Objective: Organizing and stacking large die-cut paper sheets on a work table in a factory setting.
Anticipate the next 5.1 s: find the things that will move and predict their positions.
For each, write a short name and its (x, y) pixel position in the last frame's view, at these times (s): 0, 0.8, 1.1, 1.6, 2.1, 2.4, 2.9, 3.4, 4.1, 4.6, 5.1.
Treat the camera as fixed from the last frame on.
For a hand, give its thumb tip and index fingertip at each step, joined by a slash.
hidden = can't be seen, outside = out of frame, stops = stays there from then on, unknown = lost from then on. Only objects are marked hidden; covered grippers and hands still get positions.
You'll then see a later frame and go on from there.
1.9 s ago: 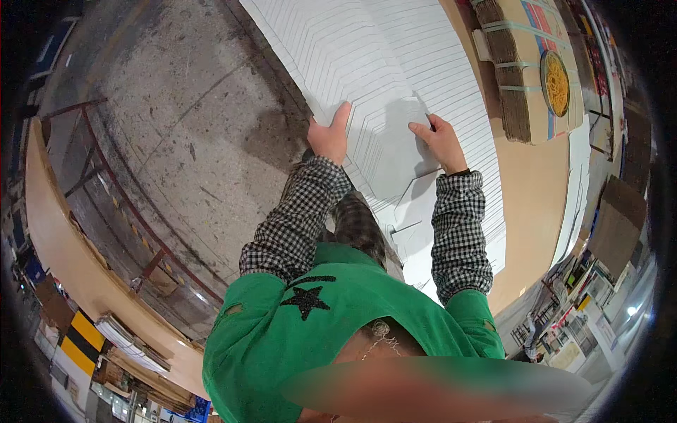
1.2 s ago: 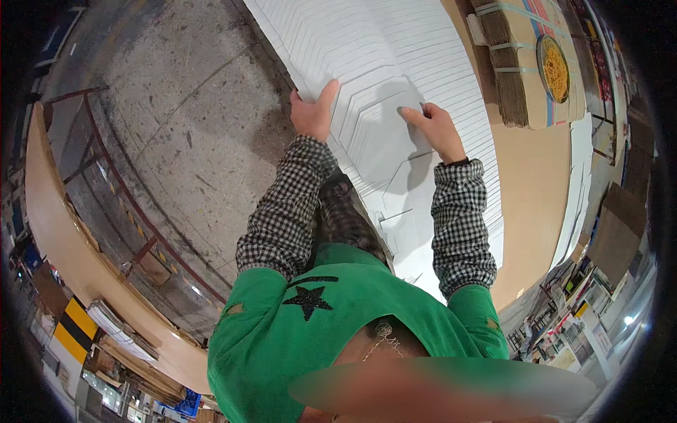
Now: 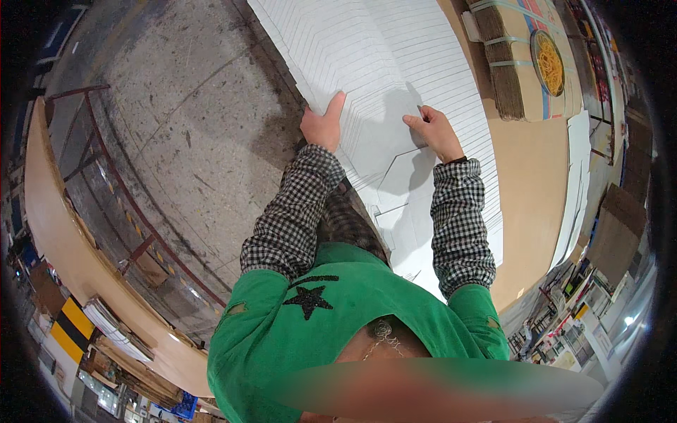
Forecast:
fanned row of white die-cut sheets: (345, 69) (349, 73) (347, 76) (350, 79) (350, 80) (349, 80) (353, 81) (351, 82) (349, 87) (358, 101) (360, 102)
left hand: (343, 95)/(322, 96) (350, 105)/(330, 100) (351, 106)/(317, 105) (353, 116)/(312, 107) (354, 115)/(309, 113) (353, 115)/(310, 113) (355, 115)/(314, 106) (353, 118)/(313, 106) (361, 131)/(323, 125) (359, 128)/(321, 124) (357, 126)/(325, 116)
right hand: (405, 117)/(418, 125) (416, 129)/(430, 138) (412, 130)/(426, 138) (417, 131)/(429, 139) (416, 135)/(431, 143) (416, 135)/(431, 143) (418, 139)/(431, 149) (416, 137)/(424, 146) (423, 149)/(431, 158) stops

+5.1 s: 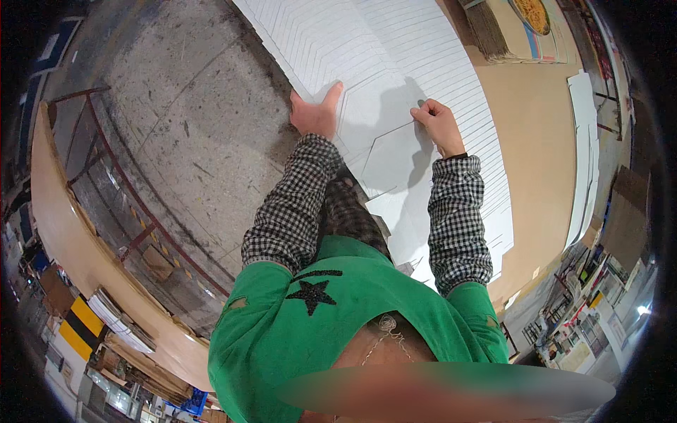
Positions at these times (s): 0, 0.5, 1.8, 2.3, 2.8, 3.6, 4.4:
fanned row of white die-cut sheets: (338, 63) (339, 63) (326, 59) (319, 59) (331, 72) (364, 125) (363, 137)
left hand: (338, 87)/(307, 82) (343, 104)/(294, 98) (349, 117)/(317, 108) (350, 117)/(312, 108) (329, 109)/(304, 97) (324, 85)/(297, 83) (378, 234)/(377, 234)
right hand: (412, 110)/(421, 119) (416, 114)/(426, 124) (405, 104)/(412, 102) (401, 100)/(410, 104) (430, 107)/(432, 108) (500, 185)/(505, 187) (496, 172)/(499, 172)

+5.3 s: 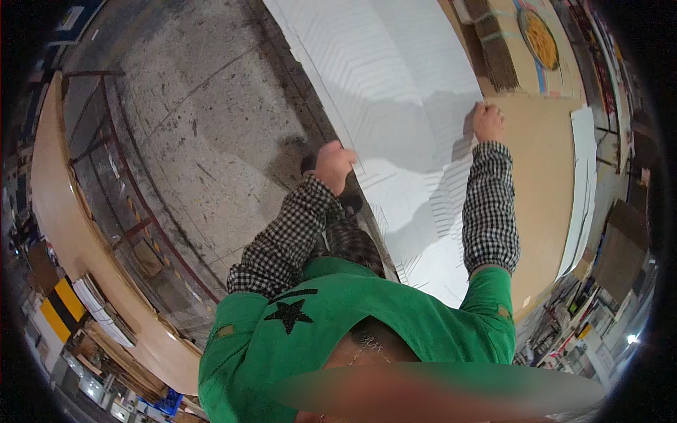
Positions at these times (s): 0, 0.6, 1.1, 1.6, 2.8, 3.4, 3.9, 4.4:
fanned row of white die-cut sheets: (376, 111) (390, 95) (376, 88) (339, 53) outside outside (316, 5) (312, 69)
left hand: (349, 162)/(346, 159) (344, 116)/(342, 111) (351, 90)/(339, 90) (297, 33)/(293, 31) outside outside outside outside
right hand: (479, 103)/(489, 109) (471, 60)/(485, 69) (384, 30)/(395, 34) outside outside unknown

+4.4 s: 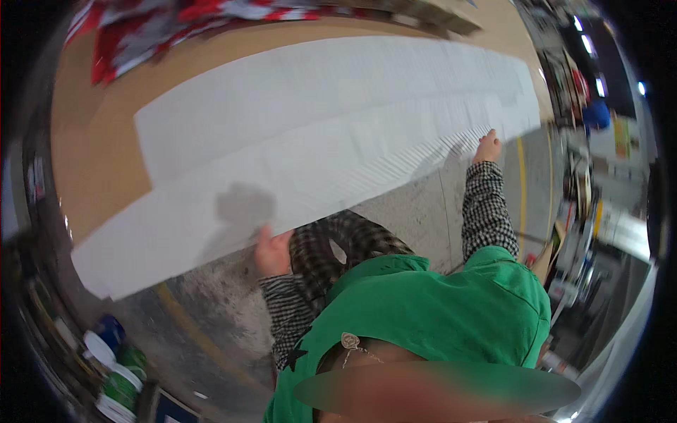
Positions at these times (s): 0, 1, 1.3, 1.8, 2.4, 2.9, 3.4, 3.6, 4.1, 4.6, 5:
fanned row of white die-cut sheets: (323, 164) (309, 161) (286, 166) (287, 160) (352, 149) (467, 117) stops
left hand: (260, 230)/(269, 219) (194, 242)/(190, 234) (193, 243)/(189, 237) (192, 237)/(189, 233) (174, 244)/(173, 232) (166, 259)/(170, 258) (401, 166)/(386, 166) (379, 171)/(369, 166) (521, 164)/(515, 161) (524, 108)/(523, 100) (526, 110)/(525, 103)
right hand: (488, 129)/(482, 135) (462, 140)/(452, 137) (458, 142)/(448, 139) (454, 147)/(444, 143) (445, 149)/(432, 146) (444, 160)/(424, 159) (475, 208)/(464, 210) (486, 203)/(478, 205) (480, 225)/(477, 227) (527, 192)/(523, 194) (534, 139)/(531, 142)

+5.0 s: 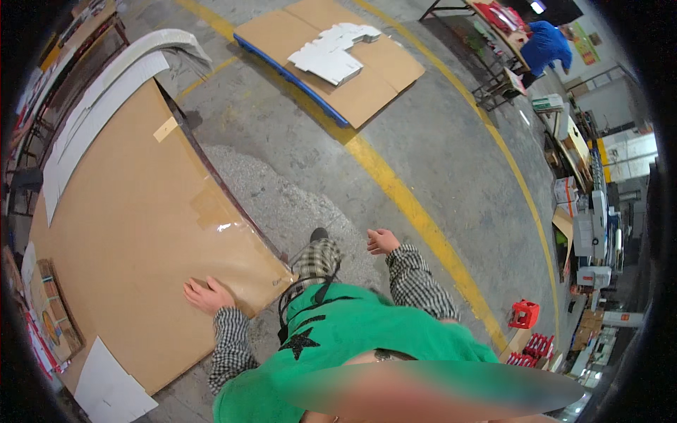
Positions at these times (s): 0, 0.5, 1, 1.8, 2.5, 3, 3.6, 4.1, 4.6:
stack of white die-cut box blanks: (332, 50) (332, 50) (332, 50) (343, 56) (346, 50) (350, 55) (345, 71) (348, 68) (350, 66)
left hand: (212, 272)/(191, 271) (267, 124)/(252, 122) (283, 77)/(271, 78) (319, 58)/(309, 55) (323, 49)/(314, 48) (331, 64)/(327, 70) (328, 49)/(319, 51) (335, 49)/(330, 44) (344, 44)/(333, 44)
right hand: (372, 227)/(372, 233) (374, 144)/(378, 153) (340, 91)/(346, 98) (357, 90)/(364, 99) (362, 90)/(366, 100) (369, 105)/(357, 111) (382, 131)/(376, 140) (369, 114)/(362, 120) (369, 113)/(361, 118)

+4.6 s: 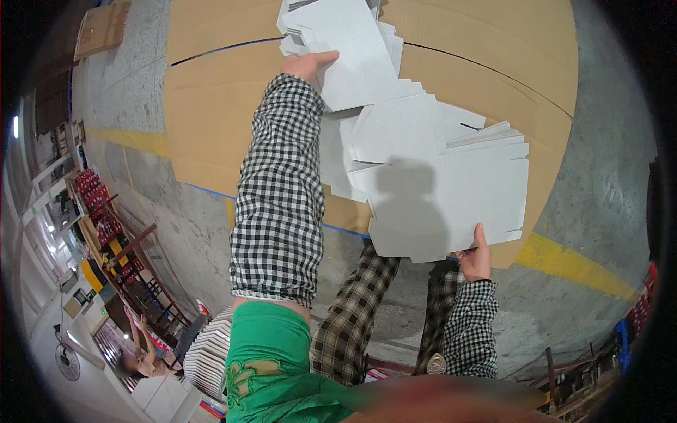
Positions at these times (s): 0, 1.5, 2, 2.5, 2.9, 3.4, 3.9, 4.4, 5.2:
stack of white die-cut box blanks: (400, 137) (365, 329) (396, 396) outside outside (343, 391) (326, 420) (344, 422) (395, 400)
left hand: (335, 55)/(315, 59) (286, 400)/(284, 382) outside outside outside (335, 412)/(332, 408) outside outside outside
right hand: (481, 224)/(470, 222) (509, 307)/(504, 280) outside/(315, 404) outside outside/(330, 422) outside outside outside outside/(368, 413)

